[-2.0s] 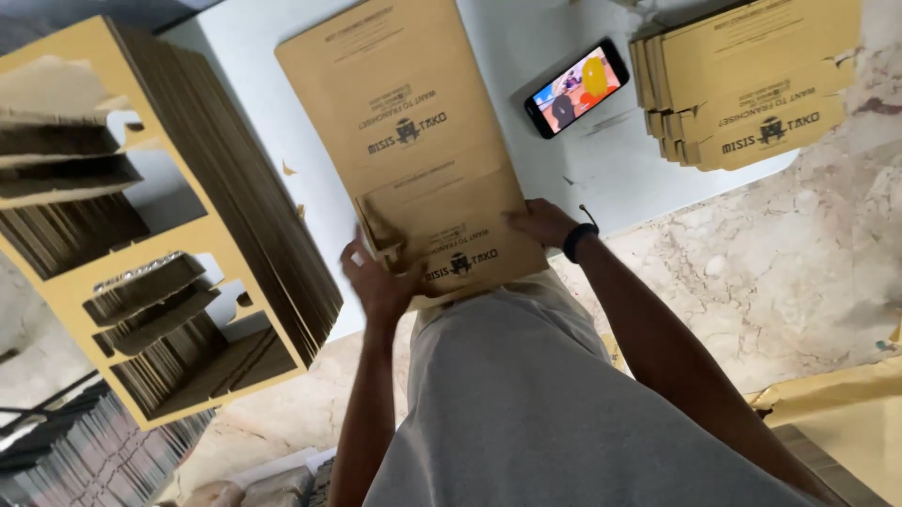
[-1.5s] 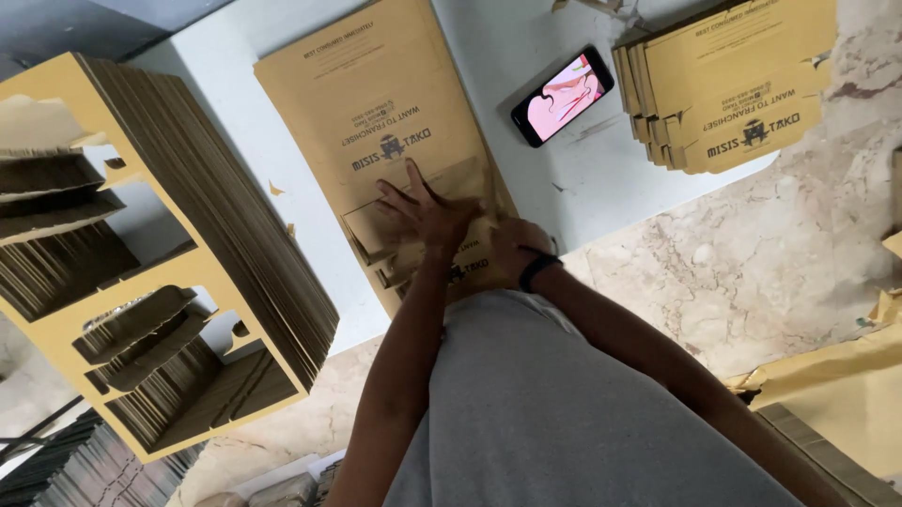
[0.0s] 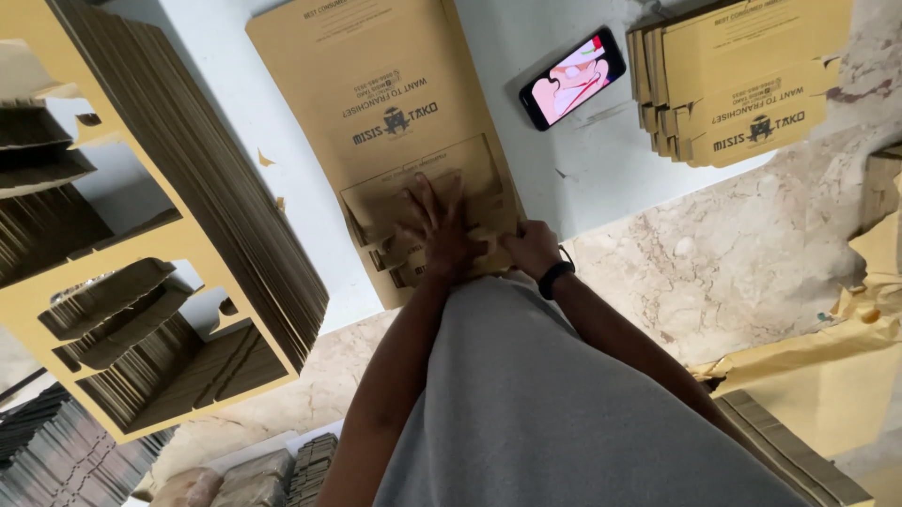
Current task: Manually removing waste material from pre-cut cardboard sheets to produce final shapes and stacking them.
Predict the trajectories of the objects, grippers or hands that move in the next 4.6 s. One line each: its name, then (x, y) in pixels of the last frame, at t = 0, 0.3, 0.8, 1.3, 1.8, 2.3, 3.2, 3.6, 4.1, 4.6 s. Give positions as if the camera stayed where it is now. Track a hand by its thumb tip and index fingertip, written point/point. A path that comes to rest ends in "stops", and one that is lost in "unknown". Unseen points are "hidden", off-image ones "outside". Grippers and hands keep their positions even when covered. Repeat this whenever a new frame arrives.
left hand: (496, 249)/(459, 176) (496, 247)/(457, 173) (491, 238)/(458, 172) (481, 248)/(456, 179) (480, 214)/(438, 154) (492, 208)/(439, 153) (483, 213)/(437, 153) (480, 210)/(438, 153) (484, 214)/(438, 154) (485, 286)/(466, 240)
right hand: (503, 238)/(512, 248) (486, 230)/(490, 235) (497, 231)/(496, 245) (496, 225)/(510, 228) (489, 200)/(508, 211) (485, 200)/(507, 217) (488, 193)/(490, 218) (490, 189)/(488, 206) (501, 181)/(508, 202) (488, 169)/(473, 190)

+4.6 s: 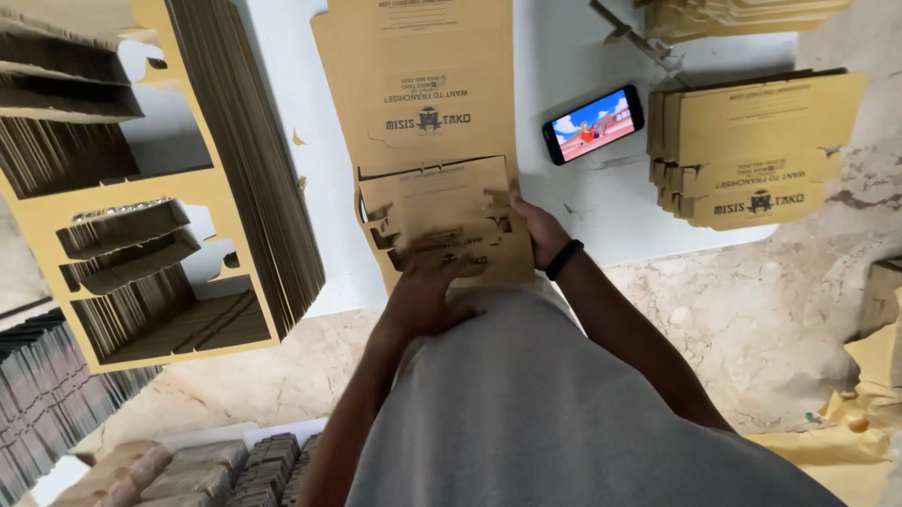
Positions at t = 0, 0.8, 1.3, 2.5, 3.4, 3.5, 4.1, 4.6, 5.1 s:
bundle of pre-cut printed cardboard sheets: (430, 138) (429, 143) (422, 129) (440, 144) (442, 133) (442, 133) (440, 138) (439, 142) (467, 141)
bundle of printed cardboard box cutouts: (444, 223) (453, 241) (468, 168) (580, 300) (801, 141) (832, 125) (771, 155) (758, 153) (758, 153)
left hand: (480, 292)/(472, 245) (451, 226)/(437, 217) (437, 169)/(425, 163) (448, 240)/(445, 236) (460, 288)/(458, 284) (463, 289)/(459, 283) (464, 288)/(461, 283) (464, 291)/(461, 289) (465, 263)/(466, 251)
right hand: (506, 186)/(488, 205) (471, 232)/(472, 230) (454, 195)/(461, 195) (617, 303)/(623, 288) (822, 100)/(834, 72) (848, 105)/(859, 78) (786, 114)/(786, 89) (758, 212)/(778, 240) (738, 234)/(737, 245)

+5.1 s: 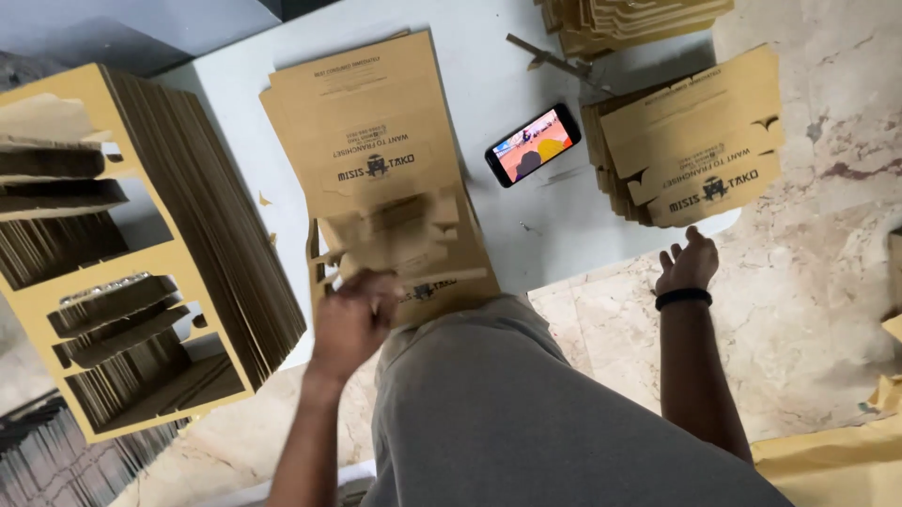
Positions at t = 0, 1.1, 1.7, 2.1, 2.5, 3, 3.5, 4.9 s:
bundle of pre-cut printed cardboard sheets: (381, 180) (399, 347) (366, 213) (381, 197) (384, 202) (387, 207) (383, 203) (390, 209)
right hand: (693, 226)/(700, 236) (490, 307)/(490, 313) (458, 262)/(471, 248) (461, 262)/(470, 251) (456, 266)/(474, 246) (428, 249)/(440, 251) (346, 249)/(361, 265) (373, 260)/(387, 272)

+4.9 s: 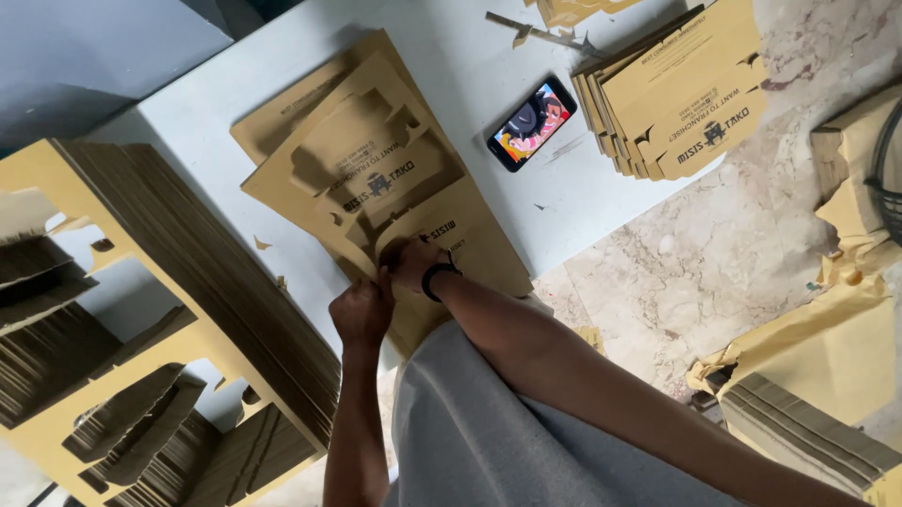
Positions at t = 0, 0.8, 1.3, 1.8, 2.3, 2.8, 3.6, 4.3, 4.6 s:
left hand: (380, 269)/(370, 297) (364, 259)/(354, 283) (369, 244)/(362, 232) (370, 248)/(366, 237) (380, 252)/(375, 240) (371, 263)/(347, 259) (370, 297)/(362, 291) (389, 309)/(370, 297) (392, 314)/(374, 322)
right hand: (393, 274)/(413, 284) (381, 269)/(400, 286) (387, 255)/(401, 278) (393, 254)/(398, 274) (394, 250)/(399, 269) (390, 253)/(397, 270) (381, 295)/(398, 304) (383, 294)/(395, 305) (378, 301)/(407, 313)

